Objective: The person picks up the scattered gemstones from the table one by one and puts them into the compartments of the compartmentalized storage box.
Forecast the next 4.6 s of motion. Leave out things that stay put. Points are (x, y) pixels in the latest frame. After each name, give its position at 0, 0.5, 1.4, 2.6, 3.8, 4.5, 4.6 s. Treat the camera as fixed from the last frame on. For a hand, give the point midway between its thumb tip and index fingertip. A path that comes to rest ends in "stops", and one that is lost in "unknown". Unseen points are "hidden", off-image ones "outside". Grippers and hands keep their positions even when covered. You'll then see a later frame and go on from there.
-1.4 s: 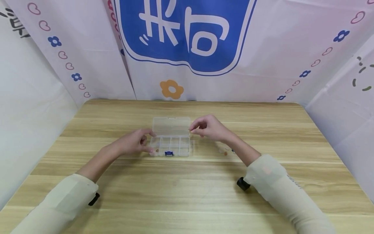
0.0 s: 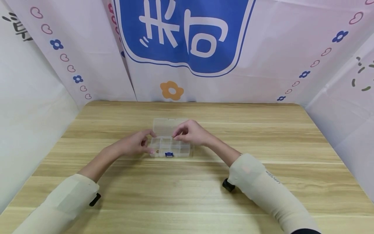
right hand: (169, 138) (167, 139) (161, 139) (160, 141) (189, 137) (206, 137) (209, 138)

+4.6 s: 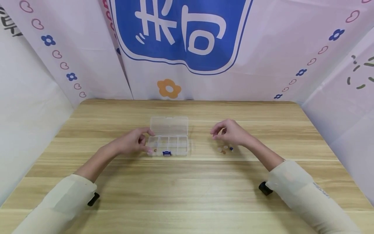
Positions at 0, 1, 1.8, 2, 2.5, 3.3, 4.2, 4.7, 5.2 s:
dark blue gemstone: (231, 149) (231, 149) (231, 149) hidden hidden hidden (232, 142) (230, 139) (227, 137)
right hand: (207, 136) (224, 144) (225, 149) (224, 149) (224, 148) (224, 145) (225, 140) (224, 137) (222, 136)

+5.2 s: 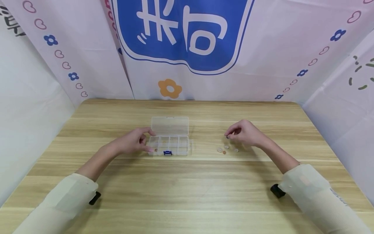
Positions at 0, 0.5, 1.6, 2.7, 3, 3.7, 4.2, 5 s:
dark blue gemstone: (227, 137) (223, 136) (204, 133) (191, 134) (188, 135) (180, 138) (173, 141) (166, 144)
right hand: (222, 136) (219, 135) (199, 133) (186, 134) (183, 136) (175, 139) (168, 141) (160, 144)

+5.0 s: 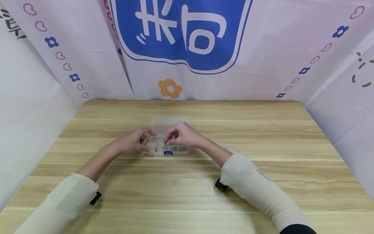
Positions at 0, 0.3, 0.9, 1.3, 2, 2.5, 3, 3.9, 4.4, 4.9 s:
right hand: (160, 144) (159, 145) (157, 147) (158, 147) (164, 144) (173, 141) (194, 134) (218, 146) (220, 152) (218, 153)

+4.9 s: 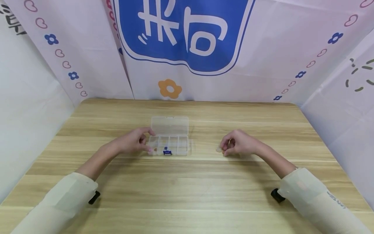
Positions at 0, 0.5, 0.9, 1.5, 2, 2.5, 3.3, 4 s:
orange gemstone: (224, 152) (224, 152) (223, 152) (222, 150) (221, 146) (220, 142) (214, 137) (209, 136)
right hand: (218, 153) (217, 152) (217, 153) (217, 151) (217, 146) (215, 143) (209, 137) (204, 136)

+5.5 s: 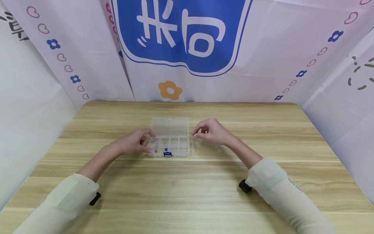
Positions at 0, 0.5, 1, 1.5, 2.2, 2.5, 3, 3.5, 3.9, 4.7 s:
orange gemstone: (193, 136) (191, 136) (186, 138) (181, 138) (175, 139) (174, 141) (173, 141) (173, 142) hidden hidden
right hand: (189, 135) (186, 136) (181, 138) (177, 139) (171, 140) stops

